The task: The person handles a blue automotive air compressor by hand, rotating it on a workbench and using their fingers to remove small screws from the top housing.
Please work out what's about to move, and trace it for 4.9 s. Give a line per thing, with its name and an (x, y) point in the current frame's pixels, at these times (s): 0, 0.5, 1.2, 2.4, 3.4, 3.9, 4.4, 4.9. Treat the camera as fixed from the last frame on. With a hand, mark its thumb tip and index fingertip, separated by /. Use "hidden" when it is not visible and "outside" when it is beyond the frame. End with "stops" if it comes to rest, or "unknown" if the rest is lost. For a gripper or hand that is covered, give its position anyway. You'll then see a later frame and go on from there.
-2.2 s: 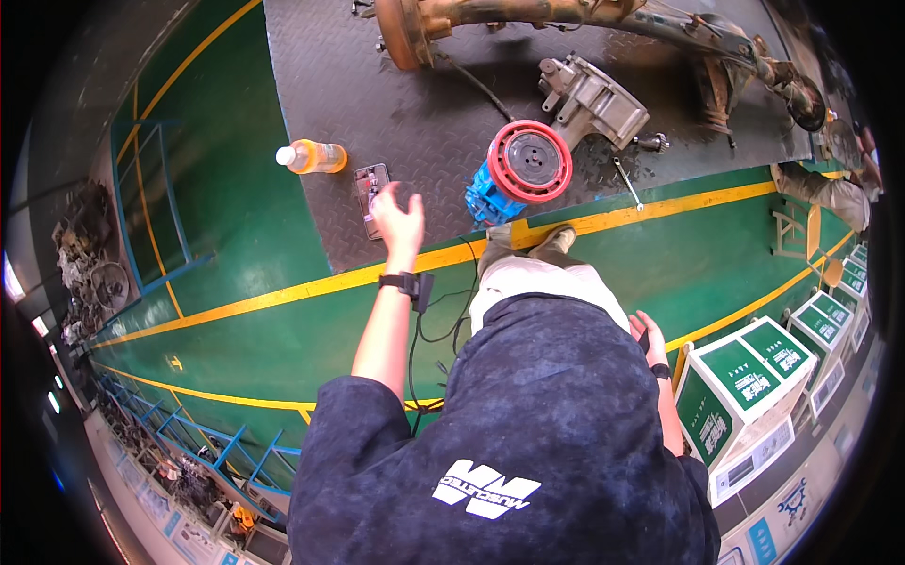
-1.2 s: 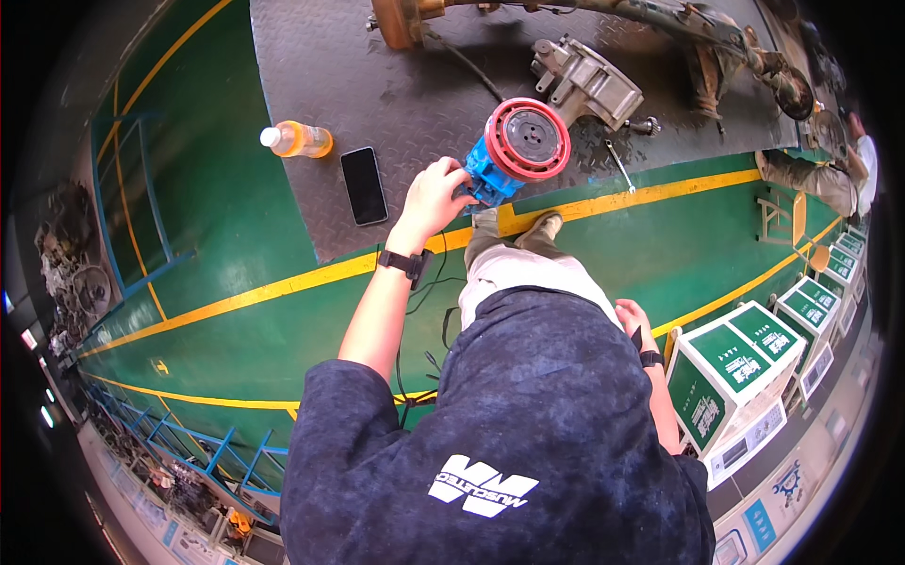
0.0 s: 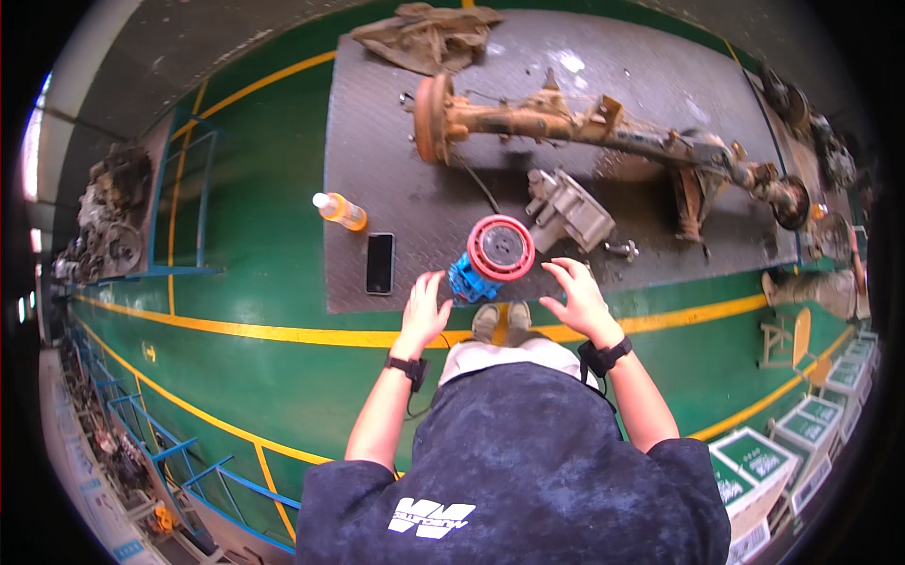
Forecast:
left hand: (449, 300)/(442, 270) (409, 433)/(396, 435) (406, 415)/(397, 413) (372, 382)/(367, 376) (487, 288)/(471, 232) (486, 284)/(474, 234) (490, 268)/(478, 235) (490, 265)/(476, 236)
right hand: (546, 298)/(548, 263) (508, 277)/(498, 211) (504, 272)/(477, 206) (498, 272)/(485, 207) (516, 282)/(524, 217) (520, 283)/(527, 224) (581, 315)/(580, 296) (593, 359)/(594, 348)

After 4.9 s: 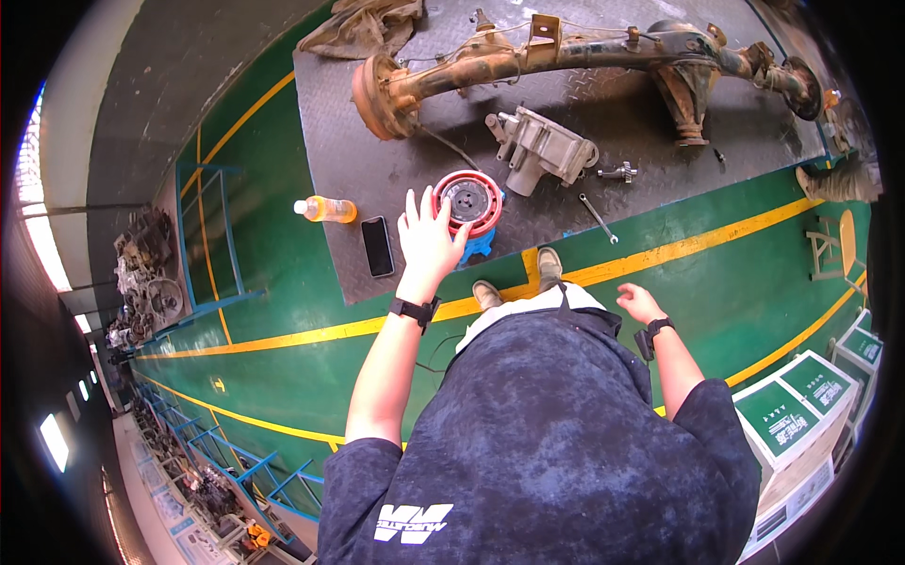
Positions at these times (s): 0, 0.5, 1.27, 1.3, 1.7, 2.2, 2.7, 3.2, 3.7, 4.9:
blue air compressor with red pulley: (468, 216) (467, 216) (463, 219) (463, 219) (464, 225) (473, 225) (470, 225) (475, 217) (484, 219) (422, 185)
left hand: (465, 222)/(444, 196) (463, 221)/(440, 195) (441, 275)/(426, 269) (442, 272)/(428, 272) (469, 268)/(434, 227) (479, 258)/(451, 219) (475, 255)/(448, 218) (464, 235)/(449, 216) (461, 199)/(452, 208) (410, 208)/(392, 191)
right hand: (619, 299)/(620, 286) (623, 296)/(625, 285) (555, 242)/(539, 220) (544, 236)/(527, 209) (486, 239)/(445, 184) (491, 230)/(442, 182) (483, 233)/(444, 182) (471, 211)/(466, 158) (492, 174)/(508, 180) (437, 208)/(442, 170)

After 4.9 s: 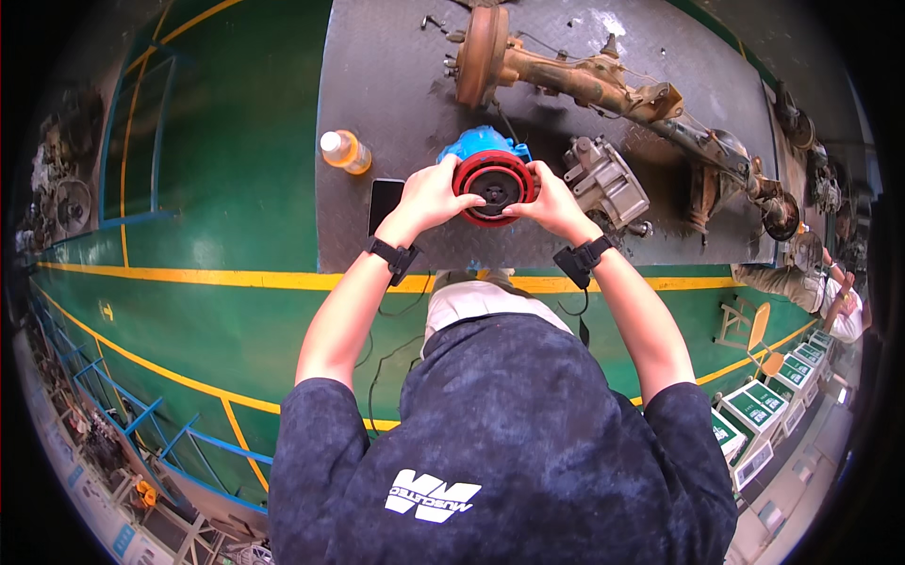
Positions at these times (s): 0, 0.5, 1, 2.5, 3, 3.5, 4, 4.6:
blue air compressor with red pulley: (488, 172) (492, 188) (487, 206) (497, 218) (496, 218) (512, 208) stops
small blue cylindrical piece: (522, 150) (532, 188) (546, 209) hidden (553, 238) (548, 241) (552, 242) (544, 230)
left hand: (482, 199)/(458, 167) (493, 242)/(479, 214) (492, 254)/(477, 231) (489, 282)/(497, 254) (494, 271)/(495, 237) (506, 263)/(525, 221) (518, 261)/(539, 219) (518, 259)/(537, 219)
right hand: (506, 209)/(521, 169) (519, 241)/(531, 210) (514, 251)/(525, 221) (532, 220)/(529, 214) (543, 238)/(550, 232) (539, 238)/(542, 234) (542, 238)/(545, 235) (529, 230)/(527, 227)

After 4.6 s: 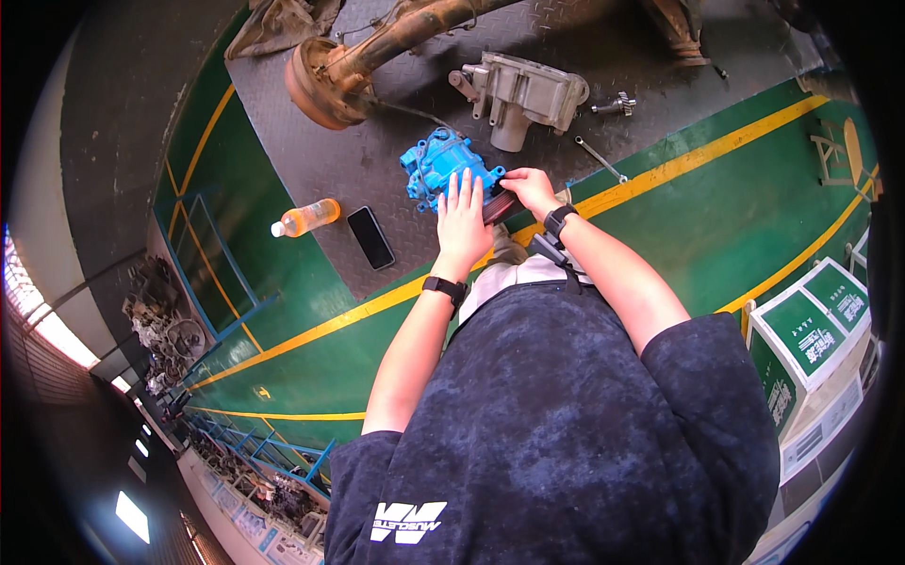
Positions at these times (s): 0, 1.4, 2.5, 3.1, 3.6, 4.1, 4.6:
left hand: (486, 218)/(477, 173) (422, 213)/(417, 212) (428, 192)/(428, 188) (430, 193)/(424, 190) (410, 188)/(406, 191) (432, 168)/(416, 171) (422, 168)/(409, 164)
right hand: (501, 177)/(502, 173) (593, 213)/(596, 207) (612, 237)/(614, 231) (615, 248)/(617, 244) (613, 249)/(614, 246) (622, 252)/(621, 249) (644, 239)/(643, 239)

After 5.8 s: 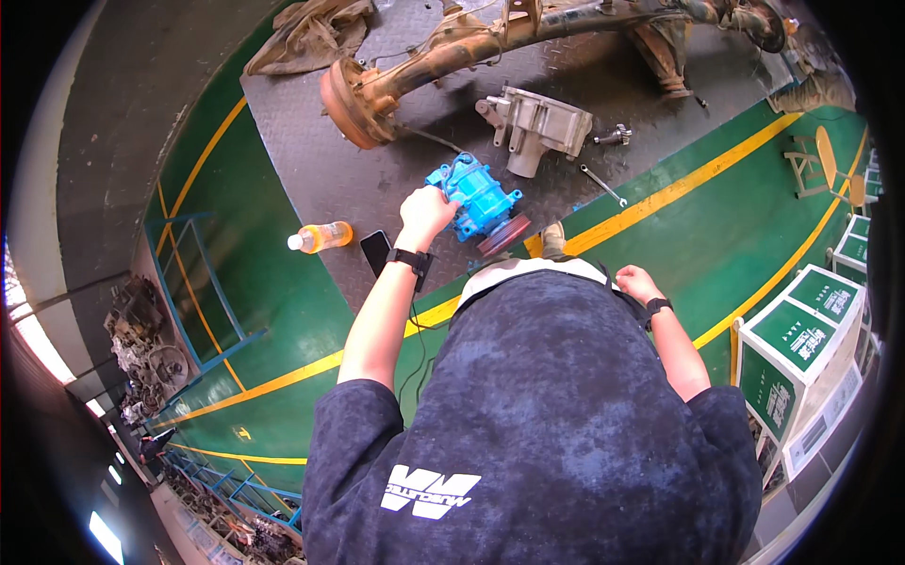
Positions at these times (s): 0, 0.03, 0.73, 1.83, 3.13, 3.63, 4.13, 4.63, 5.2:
left hand: (455, 204)/(443, 206) (456, 204)/(443, 205) (442, 216)/(436, 216) (436, 229)/(436, 226) (456, 224)/(458, 209) (463, 224)/(459, 220) (465, 221)/(464, 215) stops
right hand: (618, 275)/(617, 272) (617, 275)/(616, 273) (619, 276)/(618, 273) (621, 262)/(620, 258) (469, 203)/(479, 202) (461, 206)/(470, 204) (466, 201)/(474, 195) (470, 205)/(472, 195) (476, 209)/(480, 202)

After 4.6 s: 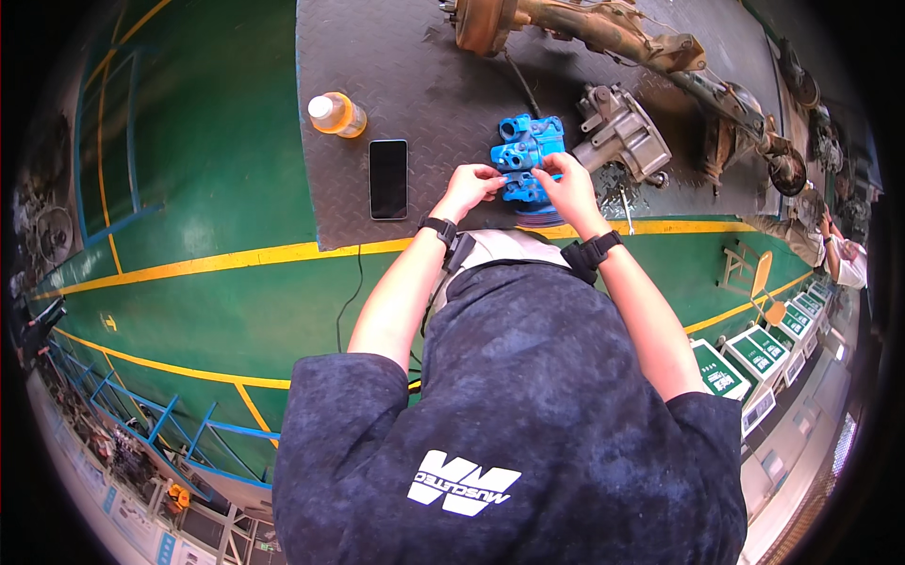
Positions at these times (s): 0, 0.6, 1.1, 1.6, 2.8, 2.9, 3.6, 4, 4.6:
left hand: (505, 175)/(503, 174) (506, 175)/(506, 174) (505, 173)/(508, 173) (501, 172)/(503, 175) (495, 172)/(495, 177) (495, 172)/(495, 176) (491, 174)/(492, 171) (490, 171)/(491, 172) (492, 192)/(492, 192)
right hand: (536, 170)/(542, 161) (544, 178)/(548, 173) (545, 177)/(550, 173) (538, 177)/(542, 174) (538, 176)/(543, 170) (537, 176)/(542, 170) (535, 176)/(538, 170) (538, 174)/(545, 168) (543, 188)/(544, 181)

